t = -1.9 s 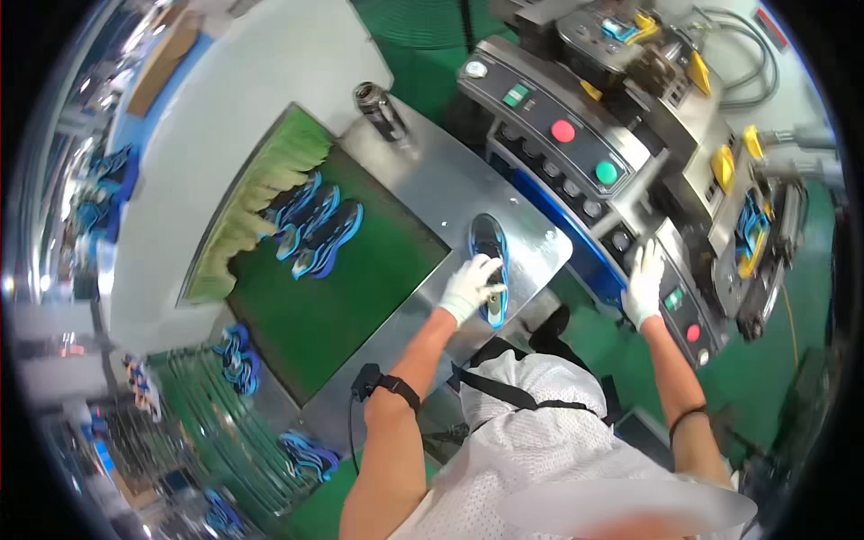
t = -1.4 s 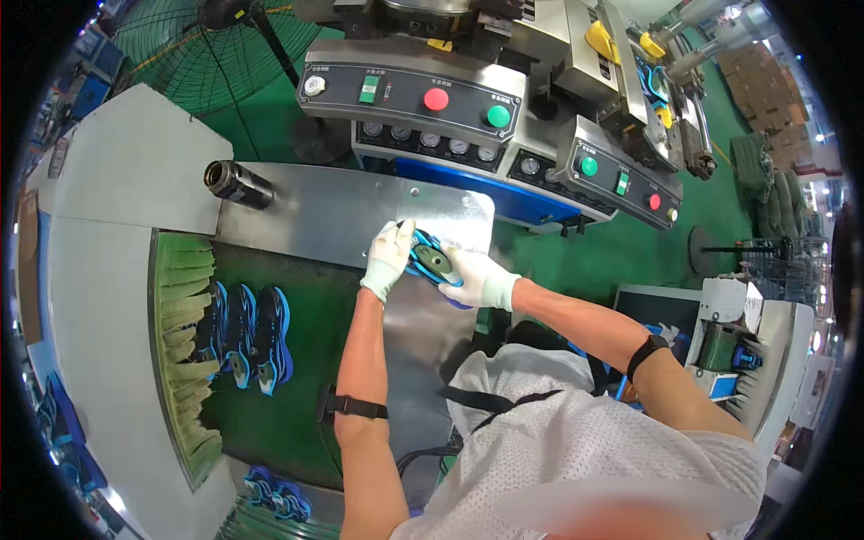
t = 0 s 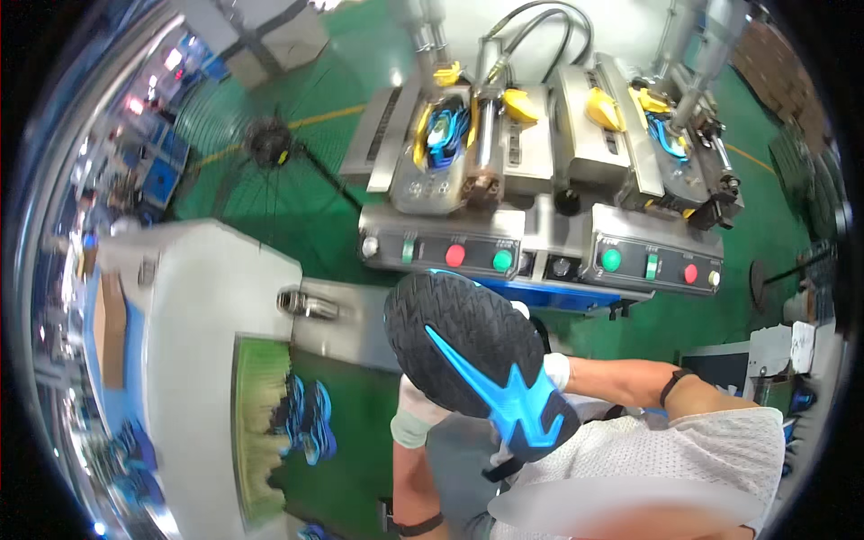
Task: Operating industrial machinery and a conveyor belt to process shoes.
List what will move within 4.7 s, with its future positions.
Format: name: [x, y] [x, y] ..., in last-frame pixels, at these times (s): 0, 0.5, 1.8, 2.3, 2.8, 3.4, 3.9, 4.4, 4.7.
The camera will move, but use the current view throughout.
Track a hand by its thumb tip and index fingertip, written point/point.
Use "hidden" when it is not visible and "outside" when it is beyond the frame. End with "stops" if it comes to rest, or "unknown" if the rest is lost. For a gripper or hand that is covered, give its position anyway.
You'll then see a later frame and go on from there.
black and blue sneaker: [474, 363] [471, 366] [471, 366] [471, 366] [484, 363] [520, 385] [733, 417] [770, 462] [782, 460]
black and blue sneaker: [475, 362] [614, 200] [451, 137] stops
black and blue sneaker: [443, 132] [456, 114] [435, 406] [446, 421] [442, 428] [460, 391] [745, 398] [806, 404] [806, 390]
left hand: [467, 389]/[453, 352] [455, 119]/[424, 102] [472, 414]/[446, 423] [452, 430]/[444, 421] [468, 422]/[445, 412] [477, 406]/[458, 400] [704, 403]/[714, 379] [791, 396]/[801, 378] [756, 403]/[766, 383]
right hand: [507, 376]/[476, 384] [653, 255]/[620, 232] [448, 130]/[465, 121] [461, 240]/[455, 195] [490, 380]/[496, 337] [528, 396]/[531, 384] [730, 436]/[727, 435] [775, 458]/[771, 473] [789, 435]/[796, 438]

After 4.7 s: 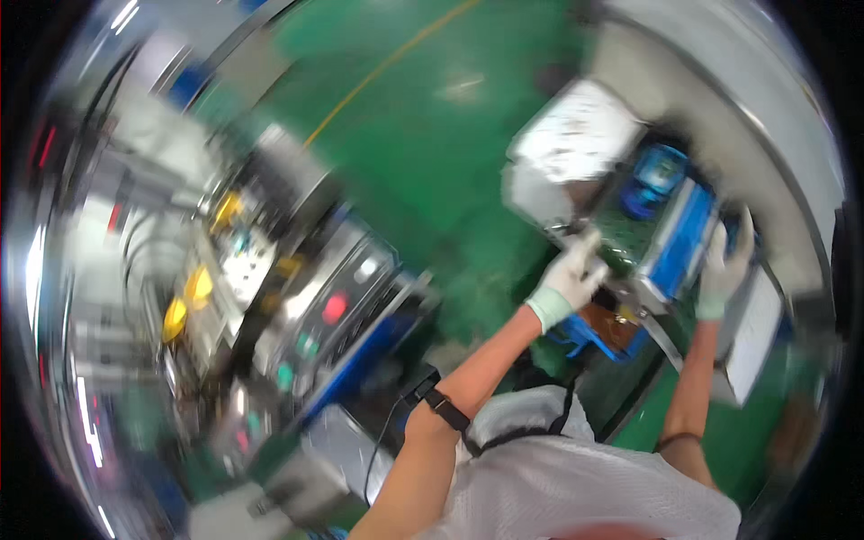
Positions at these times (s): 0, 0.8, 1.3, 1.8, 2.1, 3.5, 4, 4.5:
black and blue sneaker: [238, 258] [238, 258] [238, 258] [238, 258] [238, 258] [340, 489] [357, 482] [349, 480]
black and blue sneaker: outside outside [365, 538] [284, 473] [260, 349] [268, 250] [263, 261] [238, 244]
left hand: [595, 272]/[584, 236] outside [373, 535]/[373, 539] [291, 485]/[286, 464] [246, 329]/[232, 313] [351, 502]/[347, 505] [383, 479]/[373, 498] outside
right hand: [710, 227]/[729, 209] [452, 405]/[457, 394] [395, 450]/[398, 436] [296, 472]/[300, 471] [295, 364]/[296, 338] [261, 243]/[269, 219] [255, 258]/[245, 233] [347, 403]/[315, 382]

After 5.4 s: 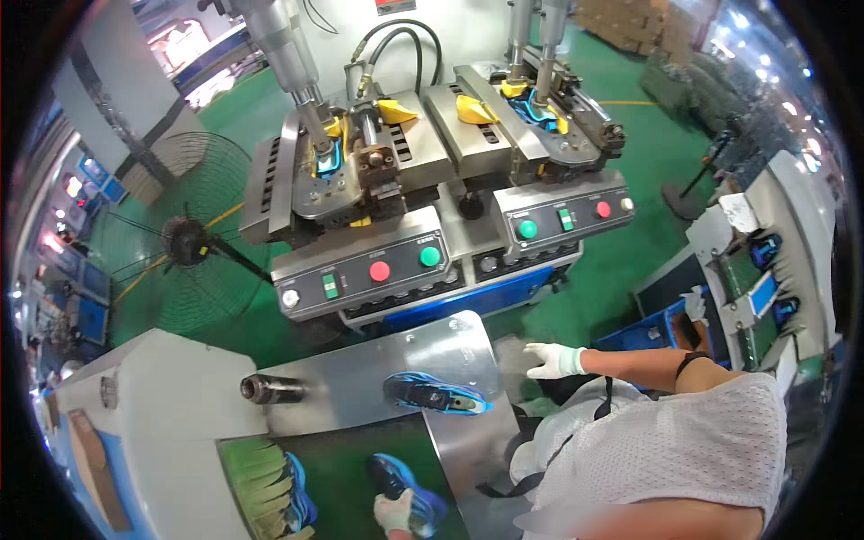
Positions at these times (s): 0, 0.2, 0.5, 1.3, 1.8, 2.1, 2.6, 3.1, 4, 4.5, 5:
black and blue sneaker: [328, 154] [328, 154] [328, 154] [345, 166] [329, 168] [339, 311] [428, 437] [448, 427] stops
black and blue sneaker: [406, 494] [432, 454] [460, 353] [534, 144] [464, 144] [345, 168] [346, 194] [341, 170] stops
left hand: [407, 491]/[392, 495] [430, 470]/[407, 465] [427, 399]/[404, 373] [349, 172]/[314, 170] [331, 174]/[302, 177] [349, 336]/[312, 344] [452, 432]/[432, 453] [285, 404]/[272, 412] [194, 40]/[191, 38] [169, 31]/[171, 34] [132, 66]/[137, 61]
right hand: [531, 373]/[527, 348] [484, 384]/[473, 381] [475, 353]/[456, 382] [574, 162]/[535, 162] [493, 156]/[475, 156] [348, 164]/[349, 168] [337, 180]/[343, 178] [265, 88]/[285, 60] [236, 79]/[244, 66] stops

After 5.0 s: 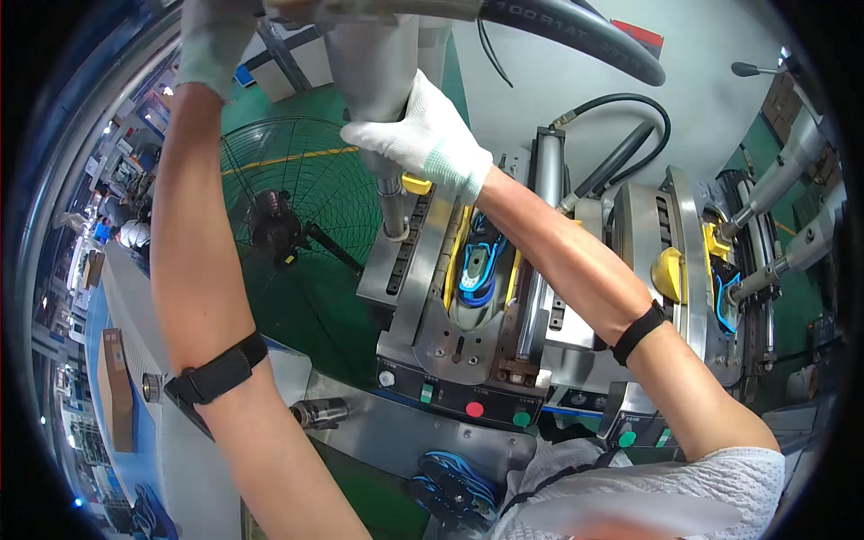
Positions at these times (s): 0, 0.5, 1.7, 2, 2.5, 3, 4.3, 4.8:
black and blue sneaker: [725, 297] [725, 297] [725, 297] [725, 297] [725, 297] [725, 297] [681, 413] outside
black and blue sneaker: [293, 529] [293, 529] [293, 529] [297, 533] [342, 535] [545, 526] [748, 350] [692, 302]
left hand: [216, 20]/[227, 11] [201, 57]/[200, 36] outside [294, 533]/[280, 532] [322, 535]/[323, 535] outside/[581, 538] [647, 439]/[640, 406] outside
right hand: [354, 130]/[382, 87] [338, 167]/[363, 120] [529, 473]/[517, 455] [564, 505]/[563, 486] [501, 530]/[511, 507] outside/[557, 524] [745, 349]/[740, 342] [684, 294]/[691, 289]

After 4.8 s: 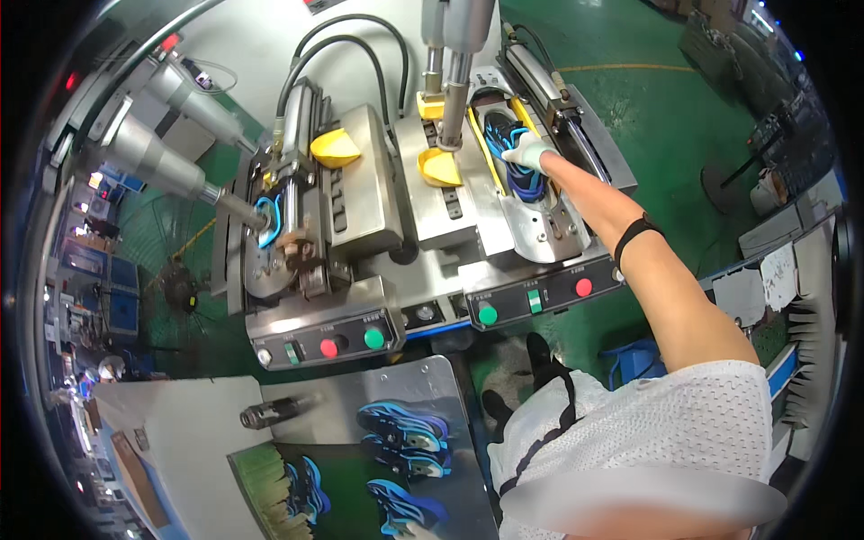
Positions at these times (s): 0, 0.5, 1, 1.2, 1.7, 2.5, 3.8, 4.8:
black and blue sneaker: [408, 455] [408, 455] [400, 452] [395, 439] [454, 441] [796, 326] hidden hidden
black and blue sneaker: [404, 425] [404, 425] [401, 418] [401, 406] [481, 414] [774, 401] hidden hidden
black and blue sneaker: [405, 508] [410, 475] [418, 479] stops
black and blue sneaker: [514, 155] [537, 140] stops
left hand: [414, 517]/[396, 519] [439, 481]/[416, 497] [444, 453]/[415, 458] [422, 440]/[401, 444] [459, 458]/[443, 442] [780, 338]/[782, 313] outside outside
right hand: [507, 153]/[519, 145] [492, 347]/[474, 316] [419, 448]/[405, 420] [410, 439]/[409, 410] [510, 437]/[520, 437] [779, 398]/[779, 404] [652, 399]/[646, 387] [652, 438]/[637, 415]

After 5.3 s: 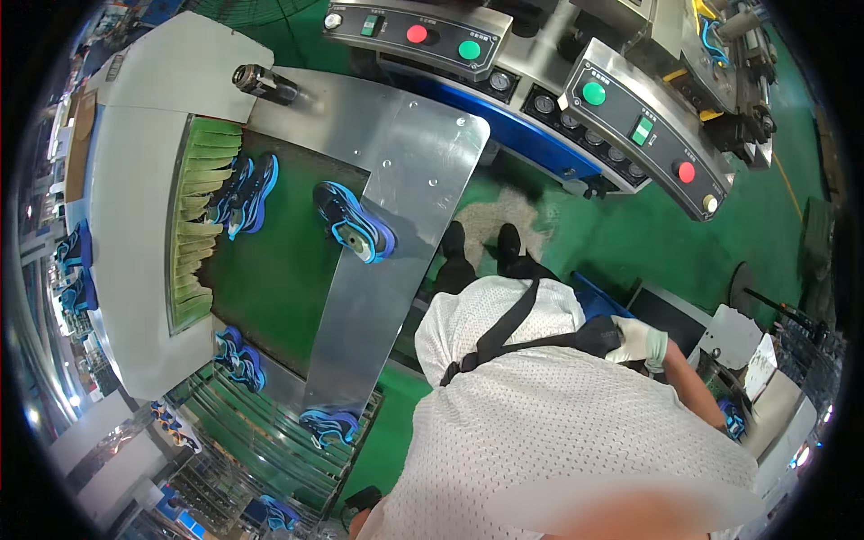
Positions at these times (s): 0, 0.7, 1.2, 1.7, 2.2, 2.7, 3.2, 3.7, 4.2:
black and blue sneaker: [354, 221] [354, 221] [354, 221] [348, 224] [400, 216] stops
black and blue sneaker: [252, 194] [252, 194] [242, 198] [259, 207] [261, 248] [245, 273] stops
left hand: [433, 402]/[440, 401] [284, 384]/[285, 370] [243, 199]/[231, 191] [276, 215]/[264, 210] [313, 217]/[291, 203] [389, 221]/[389, 199] [347, 221]/[343, 203] [347, 210]/[343, 198] [378, 194]/[375, 184]
right hand: [603, 366]/[599, 333] [525, 227]/[505, 177] [339, 236]/[347, 198] [347, 233]/[352, 202] [309, 273]/[301, 240] [274, 369]/[280, 353] [276, 361]/[296, 341] [273, 362]/[284, 357] [250, 377]/[265, 373]

